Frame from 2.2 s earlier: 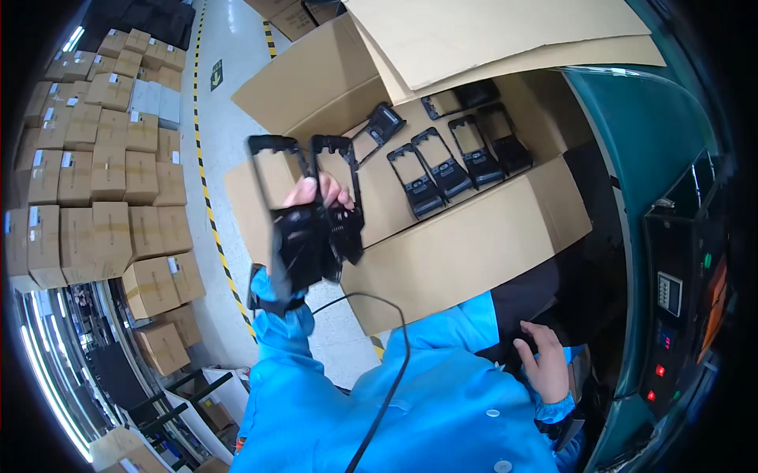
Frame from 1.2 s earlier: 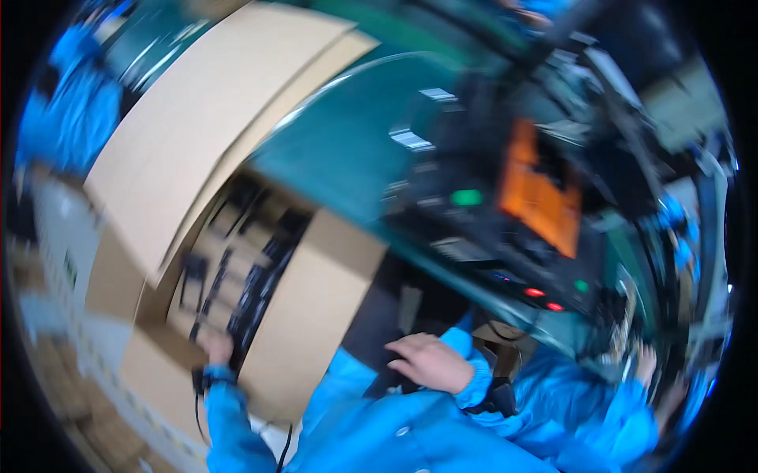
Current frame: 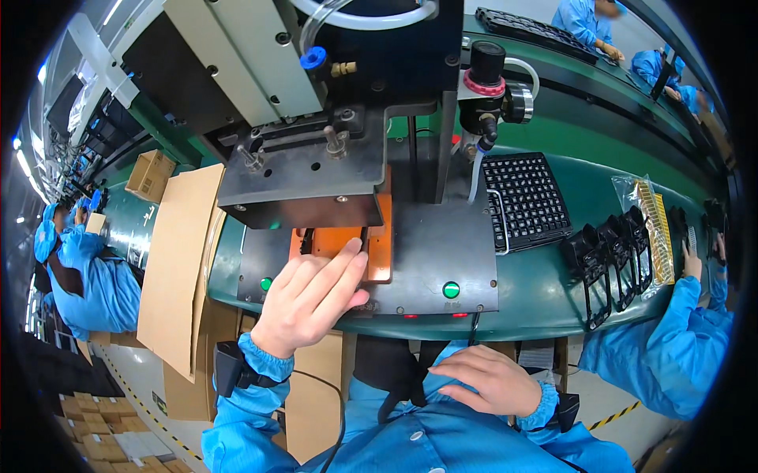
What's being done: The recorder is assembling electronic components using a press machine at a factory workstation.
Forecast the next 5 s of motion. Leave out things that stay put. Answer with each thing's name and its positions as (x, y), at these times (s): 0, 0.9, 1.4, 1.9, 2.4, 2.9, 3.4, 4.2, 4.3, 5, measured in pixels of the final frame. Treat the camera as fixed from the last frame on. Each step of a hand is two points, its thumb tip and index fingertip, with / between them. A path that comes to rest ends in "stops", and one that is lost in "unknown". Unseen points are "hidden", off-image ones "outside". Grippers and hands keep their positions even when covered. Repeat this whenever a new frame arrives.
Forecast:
black plastic housing frame: (334, 242) (271, 360) (293, 410) (322, 400) (327, 394) (318, 410) (329, 401) (327, 392) (327, 392) (315, 385)
flat cardboard sheet: (178, 263) (178, 263) (178, 263) (177, 275) (155, 284) (255, 457) (260, 406) (257, 371) (258, 371) (272, 361)
left hand: (367, 295)/(358, 255) (310, 438)/(308, 439) (268, 430)/(268, 417) (171, 353)/(168, 357) (143, 375)/(128, 375) outside outside/(269, 472) (269, 432)/(258, 427) (270, 430)/(259, 426) (297, 398)/(275, 386)
right hand: (443, 394)/(436, 370) (420, 412)/(407, 387) (355, 411)/(345, 377) (370, 404)/(363, 396) (374, 398)/(369, 389) (360, 406)/(354, 398) (369, 400)/(363, 392) (368, 394)/(361, 385) (368, 394)/(361, 386) (353, 387)/(349, 374)

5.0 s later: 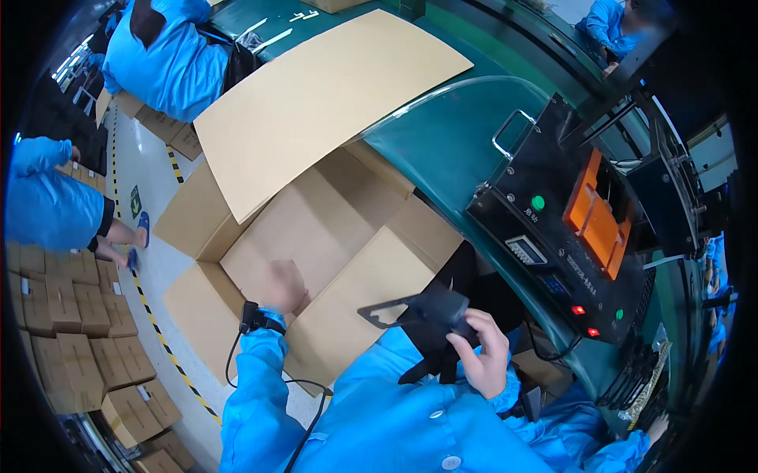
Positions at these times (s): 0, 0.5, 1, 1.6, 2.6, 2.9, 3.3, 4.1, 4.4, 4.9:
black plastic housing frame: (417, 313) (375, 245) (345, 231) (349, 191) (394, 204) stops
left hand: (304, 291)/(289, 265) (397, 262)/(379, 243) (368, 233)/(345, 217) (381, 203)/(382, 196) (499, 392)/(518, 384) (480, 367)/(491, 365) (470, 356)/(477, 347) (467, 345)/(472, 331) (468, 343)/(471, 330) (494, 340)/(497, 337)
right hand: (450, 337)/(459, 322) (387, 273)/(394, 259) (364, 269)/(369, 249) (460, 334)/(461, 322) (562, 404)/(557, 389) (522, 391)/(527, 377) (510, 378)/(515, 361) (517, 375)/(517, 362) (526, 378)/(526, 369) (529, 376)/(531, 365)

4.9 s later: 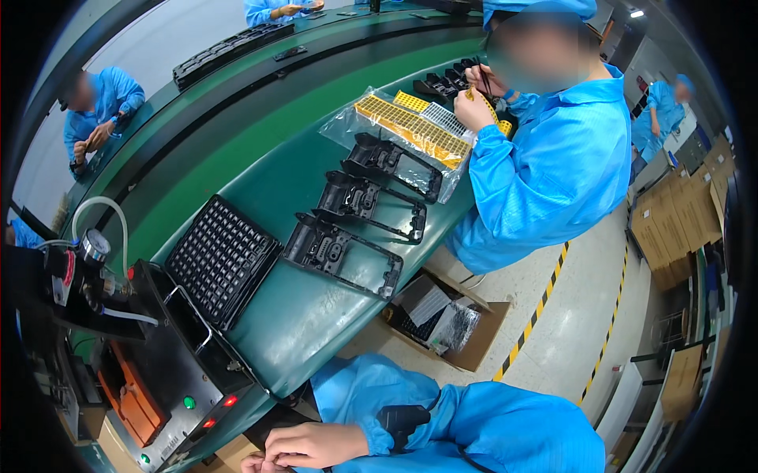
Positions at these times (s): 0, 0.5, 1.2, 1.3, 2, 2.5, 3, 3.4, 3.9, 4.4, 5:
black plastic housing frame: (343, 254) (343, 254) (343, 254) (343, 254) (343, 254) (343, 254) (343, 254) (343, 254) (343, 254) (341, 259) (325, 284)
left hand: (267, 462)/(264, 459) (277, 460)/(272, 452) (292, 466)/(288, 457) (297, 466)/(292, 459) (319, 470)/(316, 463) (321, 455)/(320, 448) (323, 435)/(326, 428) (333, 443)/(336, 435) (396, 341)/(387, 329) (390, 304)/(364, 285) (364, 405)/(355, 394)
right hand: (284, 465)/(273, 461) (289, 461)/(285, 456) (302, 346)/(305, 341) (302, 339)/(303, 333) (299, 319)/(312, 300) (298, 309)/(306, 302) (349, 385)/(345, 387) (359, 405)/(360, 412) (405, 378)/(400, 383) (393, 354)/(402, 352) (368, 353)/(371, 347)

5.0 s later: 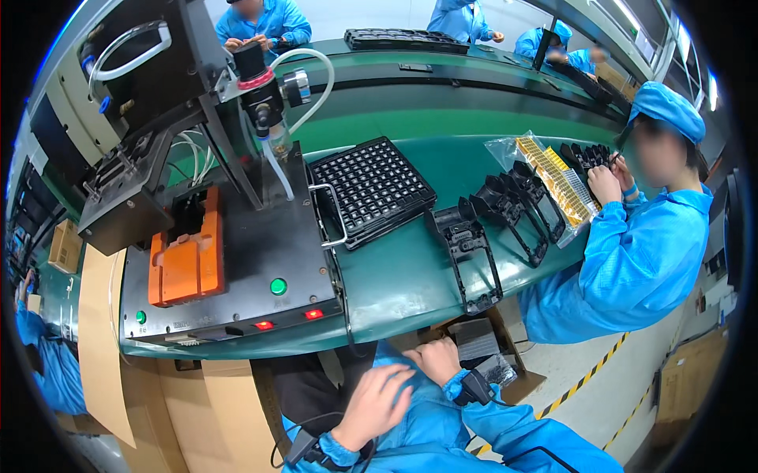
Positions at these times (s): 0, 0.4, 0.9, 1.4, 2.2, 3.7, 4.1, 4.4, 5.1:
black plastic housing frame: (467, 254) (467, 254) (467, 254) (467, 254) (467, 254) (472, 255) (491, 301) (225, 355) (193, 250)
left hand: (409, 391)/(411, 375) (364, 390)/(366, 385) (354, 385)/(356, 380) (350, 389)/(352, 385) (367, 389)/(369, 383) (354, 387)/(356, 383) (334, 402)/(337, 395) (219, 424)/(216, 413) (146, 290)/(150, 280)
right hand: (416, 355)/(420, 352) (425, 324)/(425, 317) (407, 212)/(405, 204) (428, 202)/(428, 199) (477, 244)/(476, 241) (475, 313)/(475, 290) (481, 405)/(487, 374) (274, 463)/(246, 435) (172, 317)/(179, 306)

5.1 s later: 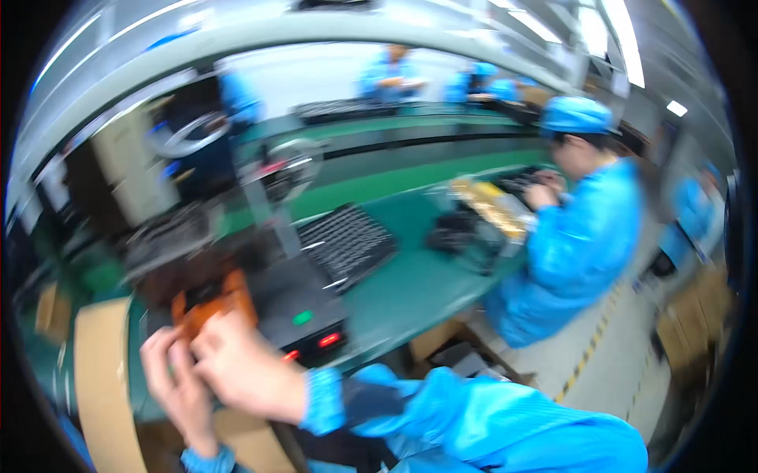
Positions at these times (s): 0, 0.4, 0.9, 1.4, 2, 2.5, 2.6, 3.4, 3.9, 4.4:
black plastic housing frame: (213, 310) (217, 301) (208, 322) stops
left hand: (172, 349)/(174, 341) (190, 337)/(188, 320) (194, 350)/(188, 324) (198, 389)/(167, 362) (184, 391)/(160, 368) unknown
right hand: (200, 371)/(203, 361) (215, 365)/(205, 341) (212, 365)/(218, 309) (369, 275)/(366, 265) (354, 267)/(351, 261) (344, 264)/(345, 259) (385, 255)/(385, 254) (447, 250)/(447, 248) stops

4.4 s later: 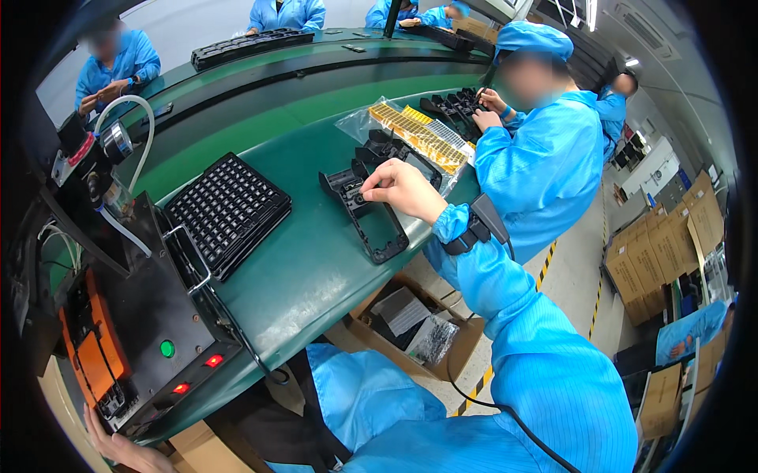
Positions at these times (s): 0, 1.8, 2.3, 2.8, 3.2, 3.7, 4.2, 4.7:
black plastic housing frame: (95, 361) (95, 361) (91, 365) (88, 369) (85, 373) outside outside (203, 456)
black plastic housing frame: (364, 214) (364, 214) (358, 229) (311, 348) (197, 409) (112, 389) (93, 373) (95, 356)
right hand: (370, 195)/(368, 190) (364, 185)/(358, 177) (360, 289)/(363, 273) (366, 466)/(358, 441) outside (170, 467)/(146, 451) (120, 423)/(109, 405) (112, 405)/(103, 382)

